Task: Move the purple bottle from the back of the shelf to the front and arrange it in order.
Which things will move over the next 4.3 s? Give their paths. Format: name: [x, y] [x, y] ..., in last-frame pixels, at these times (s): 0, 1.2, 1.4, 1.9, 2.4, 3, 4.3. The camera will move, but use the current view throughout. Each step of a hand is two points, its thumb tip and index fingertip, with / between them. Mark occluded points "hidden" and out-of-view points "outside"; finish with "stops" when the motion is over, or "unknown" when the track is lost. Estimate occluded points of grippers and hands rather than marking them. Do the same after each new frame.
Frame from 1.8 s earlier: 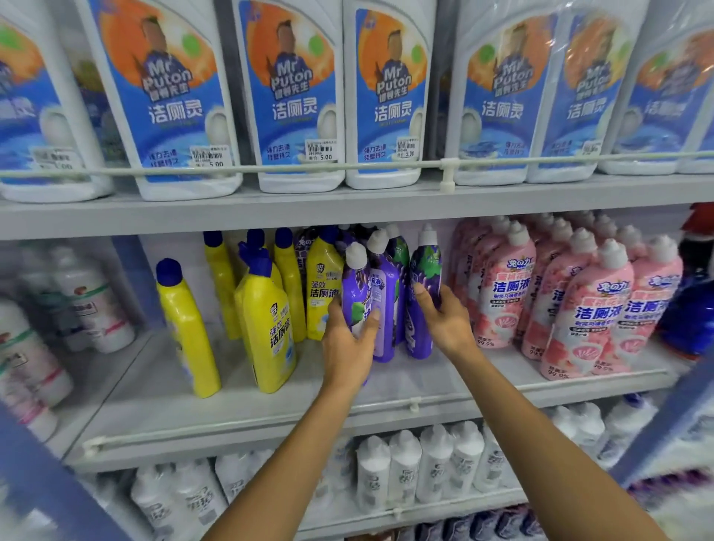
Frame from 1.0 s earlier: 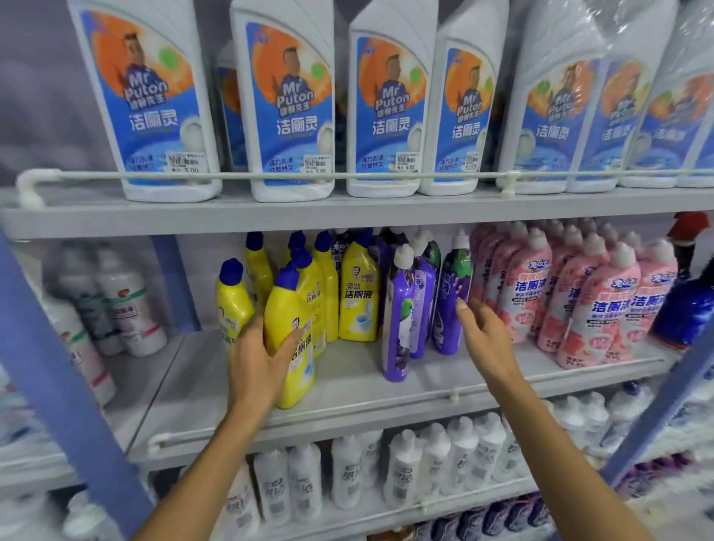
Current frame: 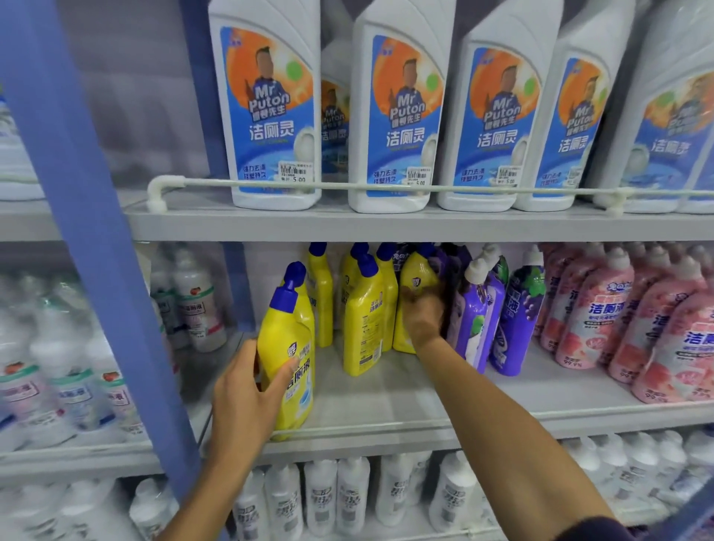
yellow bottle with blue cap: [286, 359] [259, 336] [254, 324] [257, 316] [254, 304] [253, 302] [249, 258]
yellow bottle with blue cap: [301, 301] [301, 301] [301, 301] [290, 319] [284, 302] [277, 257] [277, 257]
yellow bottle with blue cap: [416, 299] [350, 349] [339, 339] [311, 323] [301, 304] [300, 257] [300, 257]
yellow bottle with blue cap: [364, 317] [364, 317] [364, 317] [364, 317] [364, 317] [365, 312] [254, 341]
left hand: [295, 360]/[272, 366] [273, 334]/[250, 337] [268, 319]/[246, 322] [264, 318]/[262, 312] [259, 304]/[253, 304] [258, 305]/[253, 303] [275, 358]/[261, 341]
right hand: [402, 284]/[425, 290] [339, 348]/[355, 345] [328, 338]/[346, 337] [292, 329]/[319, 326] [284, 310]/[309, 311] [353, 294]/[393, 273] [371, 284]/[377, 292]

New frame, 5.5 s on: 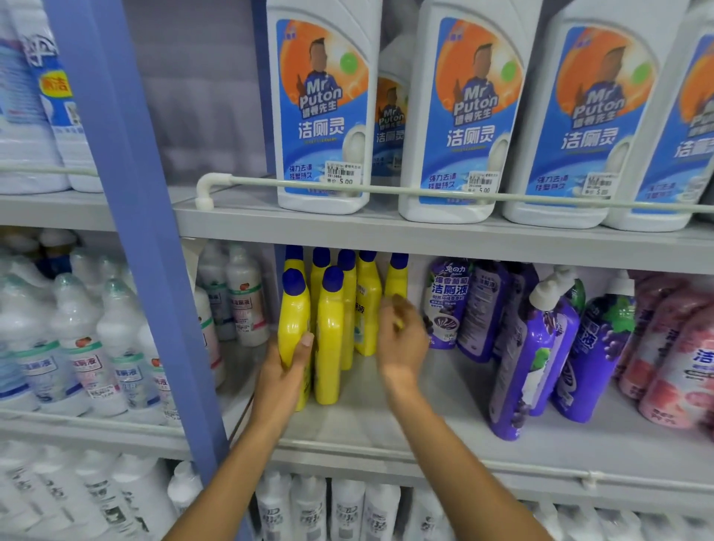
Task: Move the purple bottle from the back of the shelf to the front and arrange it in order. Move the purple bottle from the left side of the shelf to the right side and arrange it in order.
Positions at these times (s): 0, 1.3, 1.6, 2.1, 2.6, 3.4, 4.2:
yellow bottle with blue cap: [395, 299] [348, 334] stops
purple bottle with white cap: [524, 363] [524, 363] [524, 363] [524, 363] [524, 363] [508, 348] outside
left hand: [306, 335]/[301, 328] [292, 326]/[288, 316] [293, 322]/[283, 311] [307, 372]/[277, 350] [522, 383]/[464, 336] [478, 348]/[452, 330] [559, 331]/[497, 285]
right hand: [381, 298]/[387, 300] [342, 331]/[352, 322] [344, 331]/[355, 321] [446, 371]/[428, 363] [671, 360]/[640, 347] [594, 343]/[604, 333] [591, 342]/[595, 329]

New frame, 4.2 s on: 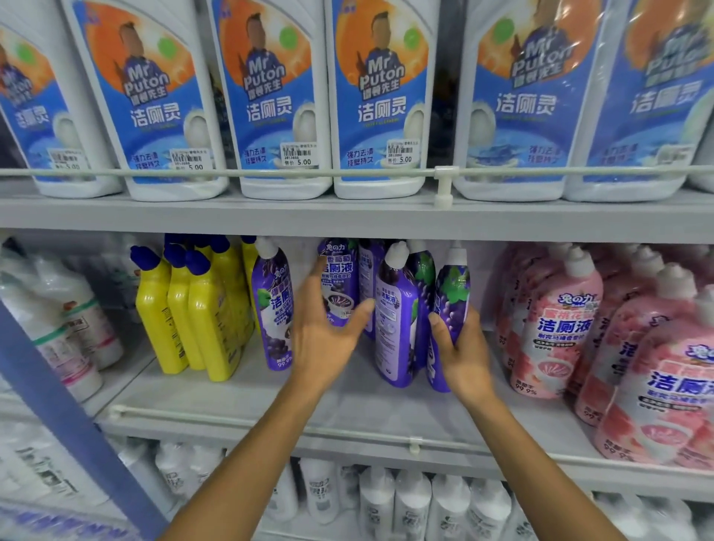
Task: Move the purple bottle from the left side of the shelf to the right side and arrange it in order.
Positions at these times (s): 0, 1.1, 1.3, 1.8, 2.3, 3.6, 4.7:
purple bottle with white cap: [395, 317] [294, 313] [285, 311] [284, 294] stops
purple bottle with white cap: [448, 320] [448, 320] [449, 318] [449, 320] [448, 321] [293, 299] [298, 303]
purple bottle with white cap: [421, 296] [421, 296] [421, 296] [414, 306] [410, 309] [239, 320] [237, 319]
left hand: [374, 303]/[324, 260] [299, 329]/[280, 301] [289, 324]/[268, 295] [419, 325]/[393, 278] [437, 327]/[400, 272] [265, 340]/[209, 306] [300, 326]/[301, 304]
right hand: [433, 313]/[446, 301] [435, 316]/[447, 301] [434, 316]/[448, 301] [434, 317]/[447, 301] [435, 318]/[449, 301] [279, 312]/[298, 297] [428, 289]/[409, 286]

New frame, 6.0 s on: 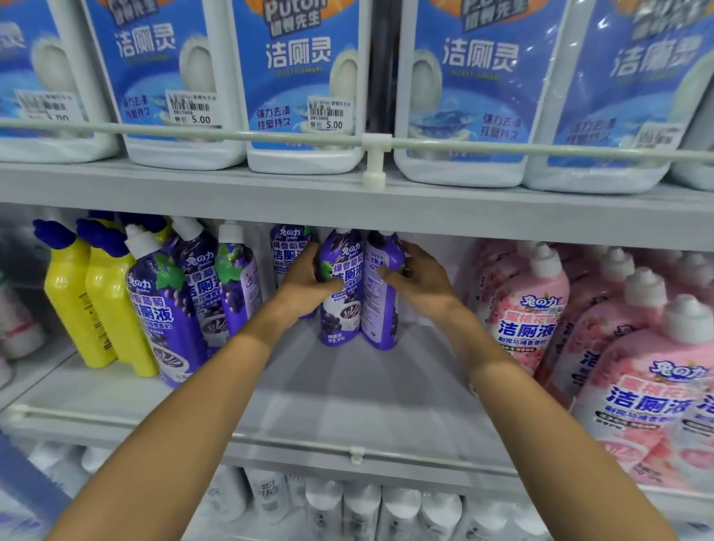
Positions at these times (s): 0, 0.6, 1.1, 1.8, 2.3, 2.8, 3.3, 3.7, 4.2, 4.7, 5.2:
purple bottle with white cap: [290, 259] [290, 259] [290, 259] [290, 259] [290, 259] [290, 259] [293, 264] [292, 269] [334, 290] [342, 289] [342, 284]
purple bottle with white cap: [340, 286] [338, 283] [336, 281] [341, 276] [341, 274] [338, 276] [333, 260] stops
left hand: [339, 286]/[334, 261] [347, 285]/[333, 266] [348, 293]/[330, 279] [346, 286]/[326, 281] [347, 282]/[327, 271] [341, 287]/[326, 273] [306, 241]/[283, 225] [315, 243]/[269, 238] [351, 268]/[311, 251] [352, 301]/[326, 284] [358, 293]/[326, 279]
right hand: [379, 271]/[387, 253] [379, 255]/[399, 238] [383, 284]/[395, 268] [371, 274]/[409, 267] [377, 274]/[399, 267] [381, 280]/[399, 269] [380, 279]/[399, 268] [378, 280]/[396, 272] [377, 282]/[394, 277] [379, 278]/[396, 269] [377, 277]/[394, 269]

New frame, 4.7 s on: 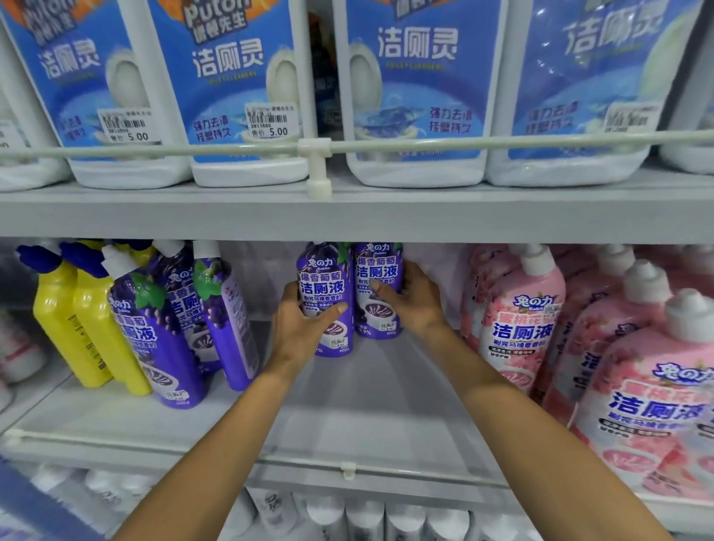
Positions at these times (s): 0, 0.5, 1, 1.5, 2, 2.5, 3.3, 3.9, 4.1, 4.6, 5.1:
purple bottle with white cap: [225, 317] [225, 317] [225, 317] [225, 317] [219, 319] [282, 360] [383, 317] [379, 298] stops
purple bottle with white cap: [154, 330] [154, 330] [154, 330] [154, 330] [156, 339] [223, 346] [315, 314] [319, 308] stops
purple bottle with white cap: [325, 298] [321, 294] [285, 301] outside outside outside hidden hidden hidden hidden hidden
purple bottle with white cap: [378, 288] [375, 287] [369, 287] [311, 292] [311, 292] [311, 292] hidden hidden hidden hidden hidden
left hand: [343, 308]/[316, 291] [348, 299]/[316, 286] [316, 304]/[289, 285] [86, 339]/[97, 323] [160, 328]/[131, 314] [229, 363]/[206, 341] [326, 329]/[305, 309] [328, 323]/[311, 300] [328, 321]/[312, 299] [327, 322]/[307, 301] [322, 323]/[309, 306]
right hand: [370, 282]/[389, 272] [369, 281]/[387, 272] [386, 272]/[392, 265] [338, 295]/[319, 293] [195, 320]/[217, 288] [267, 367]/[283, 332] [386, 331]/[398, 301] [373, 302]/[389, 279] [370, 299]/[385, 278] [371, 290]/[387, 275] [373, 293]/[387, 281]

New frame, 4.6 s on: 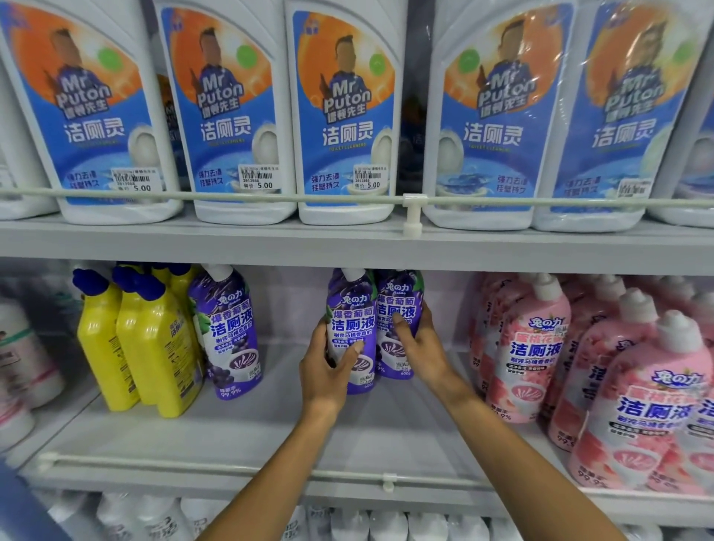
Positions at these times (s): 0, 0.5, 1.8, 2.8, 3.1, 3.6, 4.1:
purple bottle with white cap: [198, 312] [198, 312] [198, 312] [231, 322] [274, 356] [402, 364] [400, 335]
purple bottle with white cap: [228, 331] [228, 331] [213, 328] [195, 352] [216, 355] [344, 355] [346, 344]
purple bottle with white cap: [398, 321] [398, 322] [364, 316] [364, 316] [364, 316] [364, 316] hidden
purple bottle with white cap: [353, 329] [351, 329] [327, 323] [327, 323] [327, 323] [327, 323] hidden
left hand: [359, 343]/[338, 324] [353, 344]/[338, 329] [211, 329]/[193, 314] [206, 381]/[184, 366] [225, 382]/[207, 365] [339, 388]/[326, 365] [341, 375]/[333, 353]
right hand: [396, 314]/[407, 300] [397, 317]/[407, 306] [269, 268]/[262, 264] [224, 309]/[237, 301] [279, 340]/[296, 330] [398, 362]/[426, 344] [391, 342]/[414, 324]

